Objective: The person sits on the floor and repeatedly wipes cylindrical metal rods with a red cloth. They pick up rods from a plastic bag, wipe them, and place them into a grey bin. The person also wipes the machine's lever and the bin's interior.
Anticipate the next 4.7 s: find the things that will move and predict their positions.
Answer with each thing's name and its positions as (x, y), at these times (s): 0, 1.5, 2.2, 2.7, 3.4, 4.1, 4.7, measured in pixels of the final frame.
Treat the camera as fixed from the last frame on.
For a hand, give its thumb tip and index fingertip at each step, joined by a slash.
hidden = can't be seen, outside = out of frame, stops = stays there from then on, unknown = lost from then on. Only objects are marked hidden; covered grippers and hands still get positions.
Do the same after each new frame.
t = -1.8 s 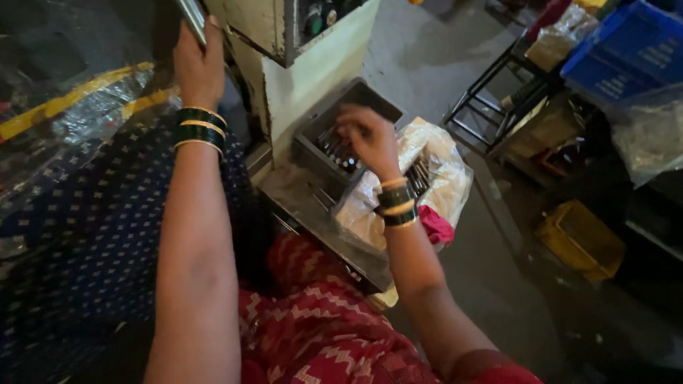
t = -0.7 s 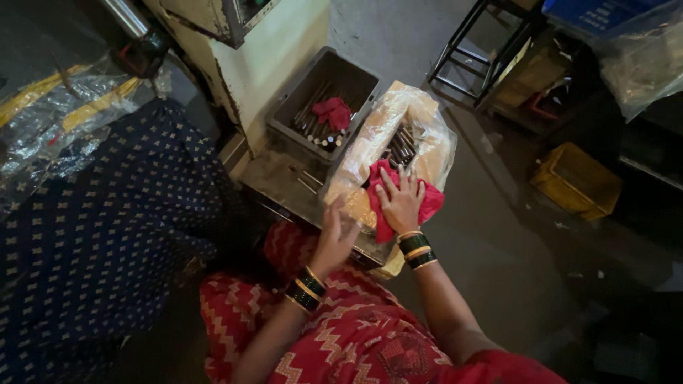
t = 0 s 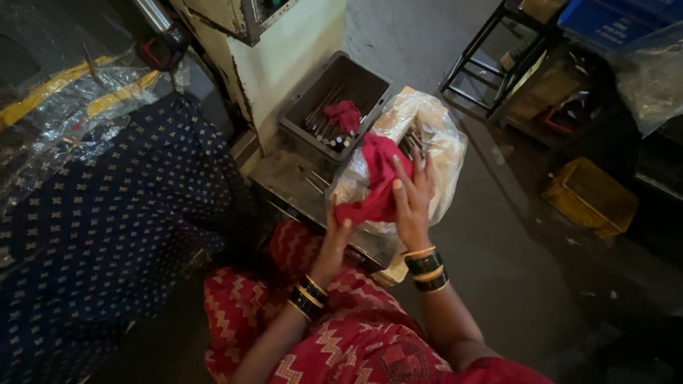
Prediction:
large red cloth: (378, 183) (356, 217) (318, 221) (301, 218) (314, 228) (348, 197) (275, 208)
left hand: (346, 217)/(333, 194) (384, 247)/(356, 199) (314, 219)/(309, 214) (296, 218)/(299, 214) (291, 225)/(312, 200) (296, 218)/(320, 203) (267, 218)/(275, 202)
right hand: (397, 182)/(394, 160) (371, 216)/(348, 207) (332, 244)/(312, 242) (318, 240)/(308, 231) (335, 235)/(359, 175) (398, 188)/(395, 177) (309, 253)/(309, 206)

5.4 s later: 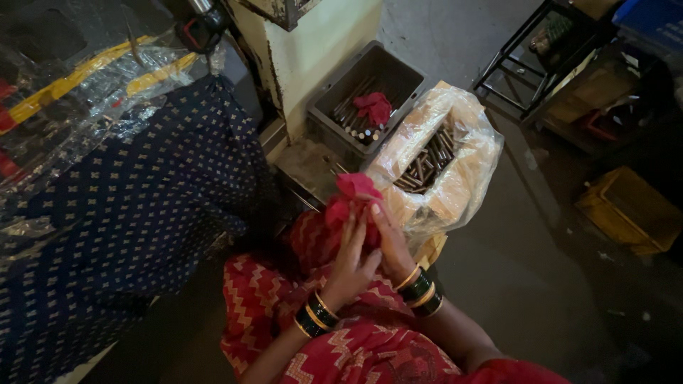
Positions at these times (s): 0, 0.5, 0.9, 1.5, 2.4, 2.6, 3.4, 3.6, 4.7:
large red cloth: (354, 205) (368, 242) (355, 233) (330, 234) (431, 185) (427, 185) (422, 184) (422, 184) (417, 193)
left hand: (379, 250)/(363, 204) (342, 228)/(349, 205) (327, 225)/(355, 214) (305, 224)/(327, 203) (363, 236)/(391, 231) (361, 236)/(386, 232) (357, 230)/(371, 229) (347, 217)/(360, 215) (402, 198)/(399, 181)
right hand: (377, 207)/(359, 197) (380, 229)/(369, 216) (343, 244)/(349, 220) (341, 253)/(334, 210) (420, 187)/(434, 162) (412, 192)/(425, 167) (407, 190)/(414, 176) (407, 189)/(414, 176) (399, 128)/(405, 109)

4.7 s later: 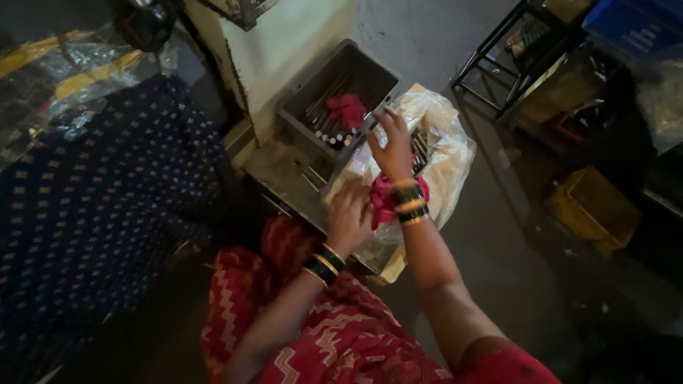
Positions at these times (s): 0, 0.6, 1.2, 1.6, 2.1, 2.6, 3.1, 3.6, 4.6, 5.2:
small dark red rag: (346, 109) (337, 102) (340, 106) (329, 112) (324, 121) (333, 112) (327, 112) (325, 116) (328, 112) (314, 118)
left hand: (370, 206)/(368, 187) (383, 217)/(376, 190) stops
right hand: (368, 133)/(375, 113) (341, 111)/(332, 93) (341, 102)/(337, 88) (332, 108)/(329, 97) (328, 119)/(320, 110) (337, 106)/(328, 96) (326, 105)/(328, 95) (330, 114)/(324, 108) (333, 104)/(329, 96) (318, 115)/(309, 105)

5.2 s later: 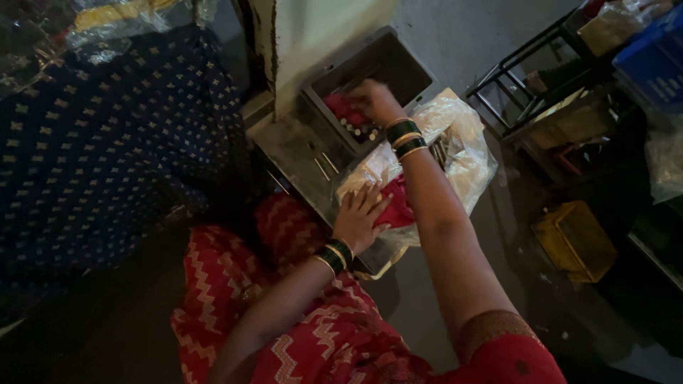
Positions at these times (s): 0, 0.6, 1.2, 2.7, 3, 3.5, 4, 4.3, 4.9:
small dark red rag: (344, 107) (339, 109) (338, 109) (335, 101) (343, 105) (395, 64) (391, 84) (402, 80) (409, 108)
right hand: (348, 104)/(342, 91) (345, 122)/(327, 107) (343, 117)/(343, 113) (332, 108)/(328, 102) (347, 109)/(346, 104) (398, 57)/(393, 50) (385, 75)/(381, 76) (400, 79)/(392, 70) (410, 108)/(409, 98)

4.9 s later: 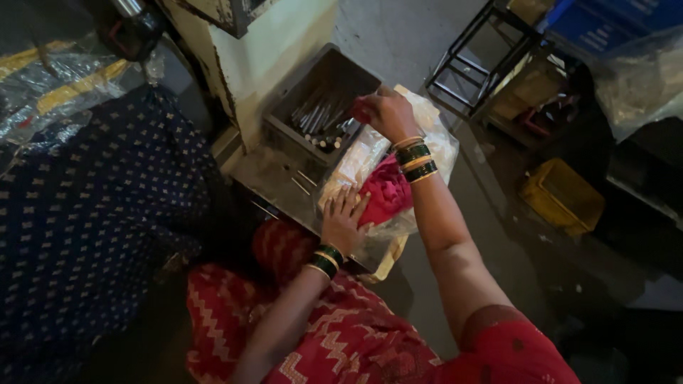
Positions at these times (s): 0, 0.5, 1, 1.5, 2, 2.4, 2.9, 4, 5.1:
small dark red rag: (364, 110) (462, 165) (469, 242) (462, 250) (462, 237) (406, 268) (393, 275) (468, 269) (417, 291)
long steel rod: hidden (429, 153) (431, 245) (429, 264) (407, 261) (395, 268) (406, 271) (424, 283) (409, 270)
left hand: (373, 223)/(369, 189) (372, 220)/(365, 193) (394, 251)/(396, 257) (405, 276)/(400, 290) (392, 268)/(386, 287) (391, 270)/(391, 279) (401, 282)/(391, 288) (401, 290)/(390, 306) (391, 278)/(382, 297)
right hand: (365, 110)/(362, 101) (474, 155)/(470, 153) (480, 228)/(470, 230) (472, 236)/(462, 239) (468, 236)/(470, 225) (403, 286)/(392, 258) (405, 279)/(402, 266) (473, 276)/(487, 259) (439, 281)/(441, 281)

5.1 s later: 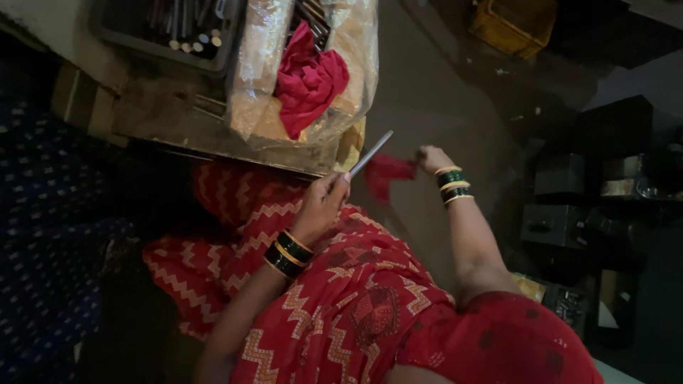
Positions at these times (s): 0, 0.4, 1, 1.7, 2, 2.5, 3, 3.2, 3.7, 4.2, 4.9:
small dark red rag: (387, 173) (380, 142) (351, 127) (332, 145) (328, 153) (346, 172) (372, 161) (382, 158) (355, 163) (322, 172) (329, 164)
long steel rod: (364, 160) (354, 143) (363, 129) (362, 129) (357, 136) (352, 173) (388, 131) (381, 132) (348, 141) (311, 146) (280, 142)
left hand: (347, 176)/(344, 198) (336, 168)/(338, 189) (345, 172)/(345, 172) (349, 169)/(322, 157) (336, 157)/(348, 170) (342, 171)/(351, 172) (346, 183)/(348, 182) (342, 170)/(348, 170) (332, 163)/(331, 132) (302, 143)/(317, 130) (235, 137)/(261, 128)
right hand: (406, 155)/(408, 154) (397, 122)/(388, 125) (377, 118)/(363, 114) (358, 125)/(348, 127) (350, 145)/(350, 142) (348, 182)/(350, 175) (381, 139)/(394, 139) (375, 142)/(388, 141) (348, 151)/(353, 143) (317, 160)/(310, 142) (325, 156)/(336, 145)

